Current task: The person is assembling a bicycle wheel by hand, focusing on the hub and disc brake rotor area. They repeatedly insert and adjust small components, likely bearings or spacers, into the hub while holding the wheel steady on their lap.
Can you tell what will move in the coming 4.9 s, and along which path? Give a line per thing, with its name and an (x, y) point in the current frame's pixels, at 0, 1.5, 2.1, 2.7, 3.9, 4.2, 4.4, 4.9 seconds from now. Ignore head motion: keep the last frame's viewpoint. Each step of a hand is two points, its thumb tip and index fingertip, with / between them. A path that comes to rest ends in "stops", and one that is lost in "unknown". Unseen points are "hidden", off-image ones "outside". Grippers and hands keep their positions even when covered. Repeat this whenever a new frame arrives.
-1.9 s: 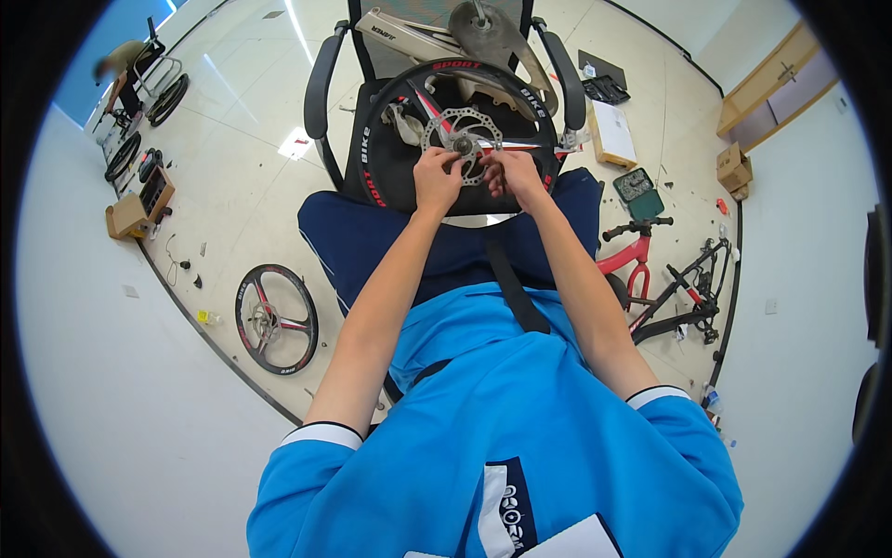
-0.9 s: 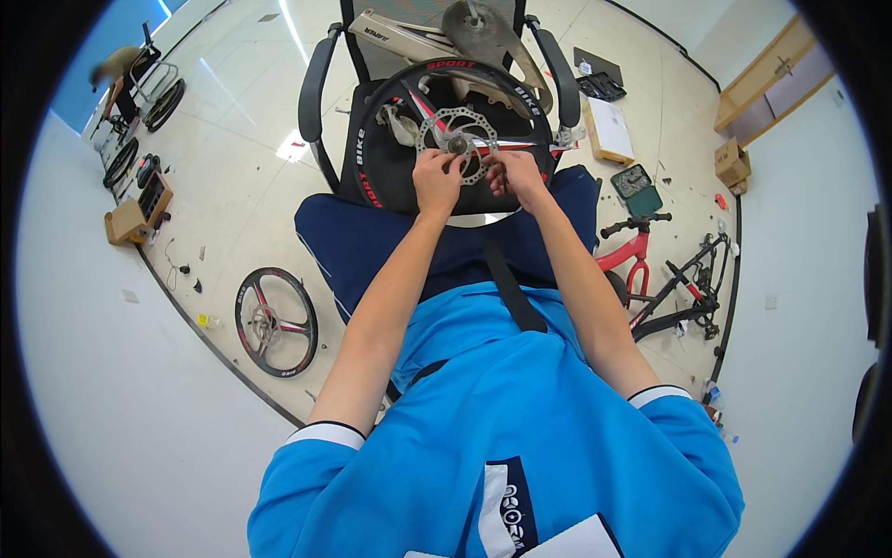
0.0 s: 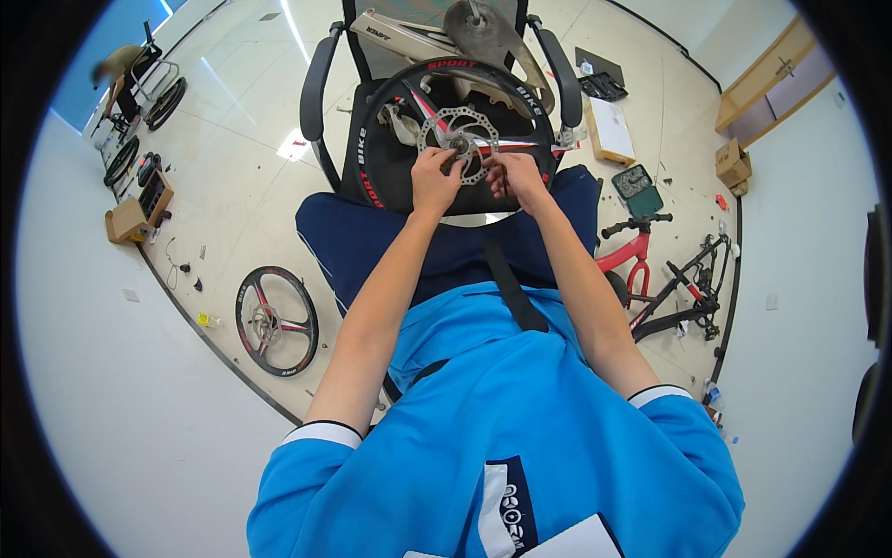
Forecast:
small dark hex key: (492, 156) (489, 146) (489, 143) (476, 143) (468, 146) hidden hidden hidden
right hand: (496, 155)/(485, 166) (481, 155)/(476, 153) (471, 144)/(466, 147) (463, 152)/(462, 152) (460, 150)/(459, 146) (461, 149)/(467, 147) (459, 146)/(457, 137) (457, 147)/(460, 138)

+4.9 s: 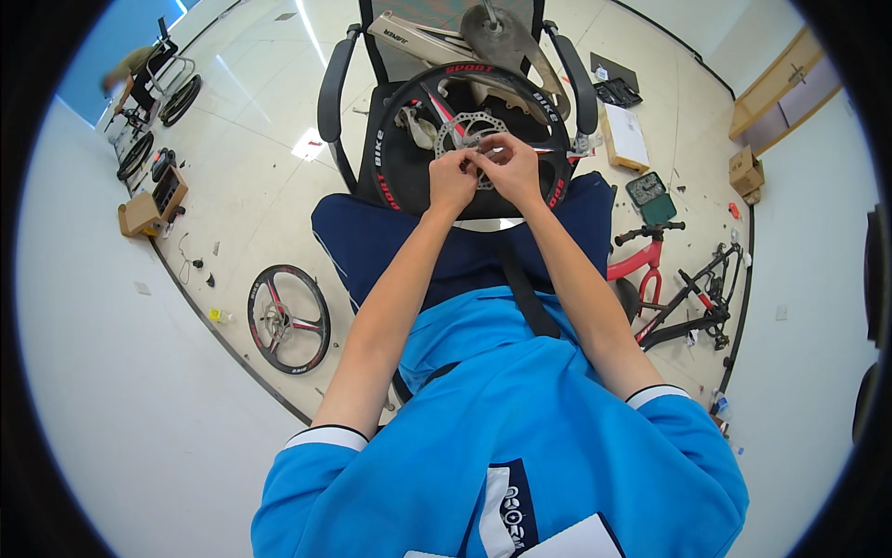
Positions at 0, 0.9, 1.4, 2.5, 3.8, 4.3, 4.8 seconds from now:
left hand: (475, 160)/(477, 152) (471, 157)/(466, 156) (477, 158)/(472, 156) (474, 176)/(475, 176) (472, 164)/(472, 160) (476, 165)/(475, 161) (461, 180)/(458, 188)
right hand: (476, 153)/(480, 144) (468, 155)/(471, 149) (471, 151)/(482, 151) (484, 163)/(486, 157) (479, 167)/(482, 163) (501, 177)/(508, 175) (506, 182)/(513, 188)

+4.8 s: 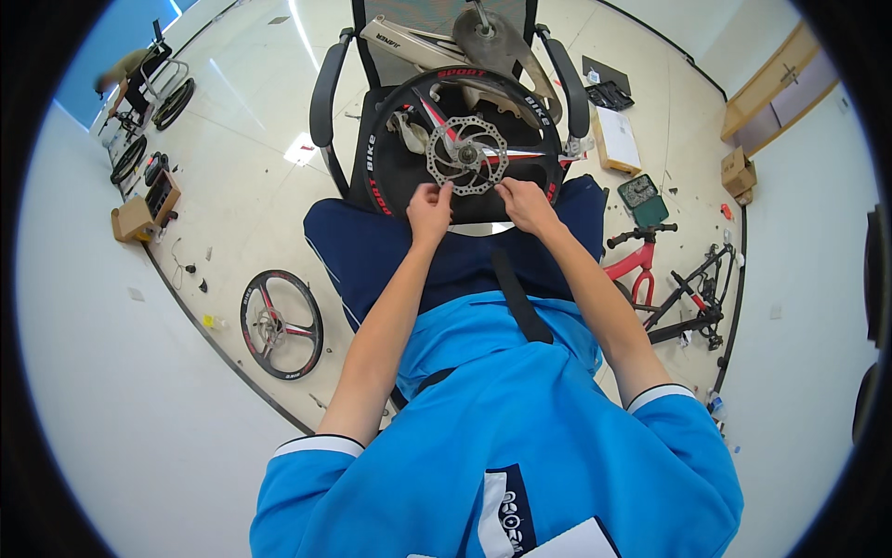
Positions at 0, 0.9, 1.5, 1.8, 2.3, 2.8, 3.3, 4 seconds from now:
left hand: (452, 185)/(450, 193) (455, 186)/(460, 199) (448, 195)/(456, 204) (448, 197)/(456, 205) (453, 199)/(461, 208) (454, 199)/(460, 209) (467, 171)/(462, 165) (456, 166)/(459, 162)
right hand: (498, 187)/(505, 193) (479, 194)/(482, 207) (475, 201)/(477, 218) (483, 191)/(485, 207) (492, 188)/(497, 200) (498, 175)/(500, 177) (498, 162)/(504, 165) (489, 175)/(498, 182)

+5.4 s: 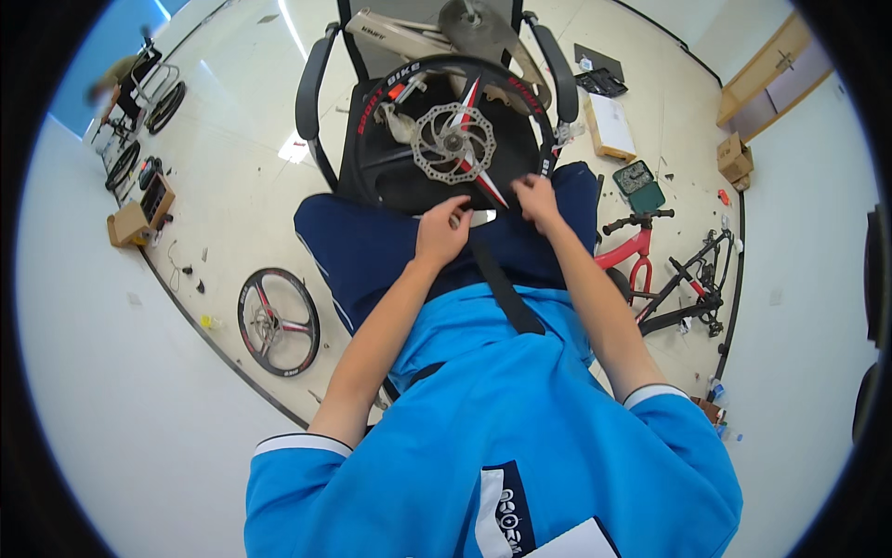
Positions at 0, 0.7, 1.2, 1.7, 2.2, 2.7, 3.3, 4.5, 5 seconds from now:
small dark hex key: hidden hidden hidden hidden hidden (517, 161) (485, 152) (466, 152) (476, 155)
left hand: (471, 211)/(469, 196) (468, 212)/(466, 202) (464, 218)/(463, 213) (459, 229)/(458, 223) (465, 231)/(463, 226) (461, 189)/(460, 191) (458, 172)/(457, 167) (450, 161)/(450, 156) (461, 161)/(458, 157)
right hand: (512, 184)/(510, 188) (498, 156)/(498, 151) (496, 161)/(495, 156) (489, 161)/(492, 155) (489, 159)/(494, 156) (500, 170)/(502, 168) (468, 159)/(471, 155) (457, 156)/(460, 158) (476, 161)/(473, 161)

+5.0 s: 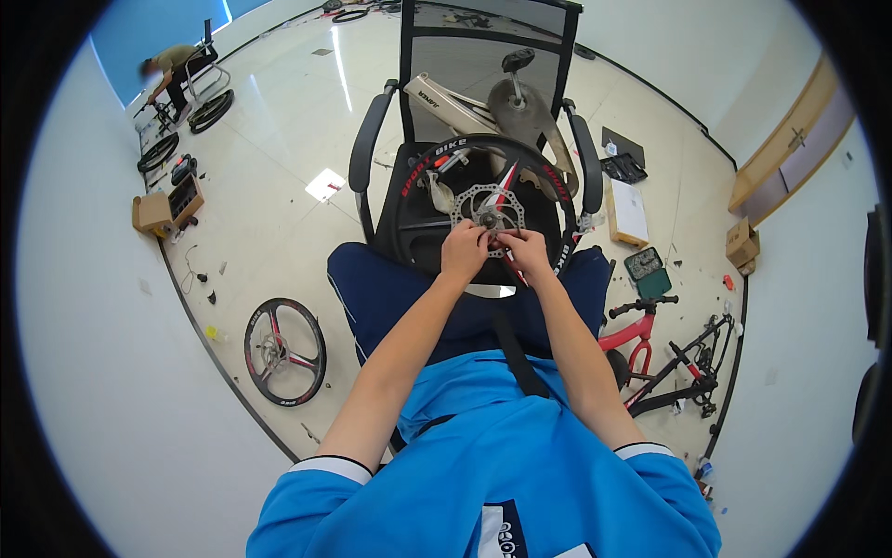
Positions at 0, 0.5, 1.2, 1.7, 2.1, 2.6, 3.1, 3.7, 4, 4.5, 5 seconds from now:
small dark hex key: (502, 232) hidden hidden hidden hidden hidden hidden hidden (518, 249) (510, 221) (506, 220)
right hand: (501, 237)/(498, 237) (528, 270)/(519, 272) (521, 274)/(514, 276) (518, 276)/(514, 278) (516, 275)/(512, 278) (538, 249)/(522, 256) (534, 264)/(523, 269) (534, 261)/(520, 269) (521, 243)/(514, 254) (521, 219)/(513, 230) (506, 219)/(502, 220)

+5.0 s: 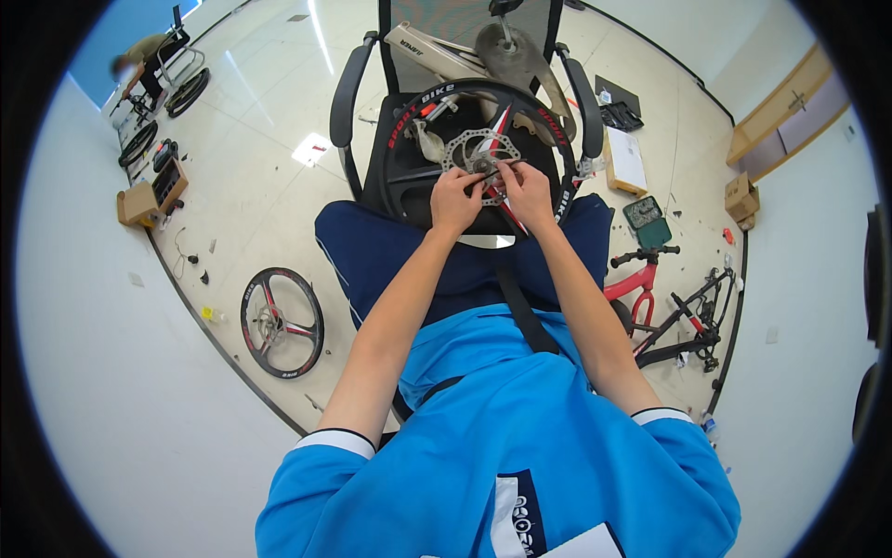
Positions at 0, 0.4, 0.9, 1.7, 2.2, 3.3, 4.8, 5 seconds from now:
right hand: (502, 166)/(497, 167) (501, 172)/(498, 169) (490, 177)/(491, 173) stops

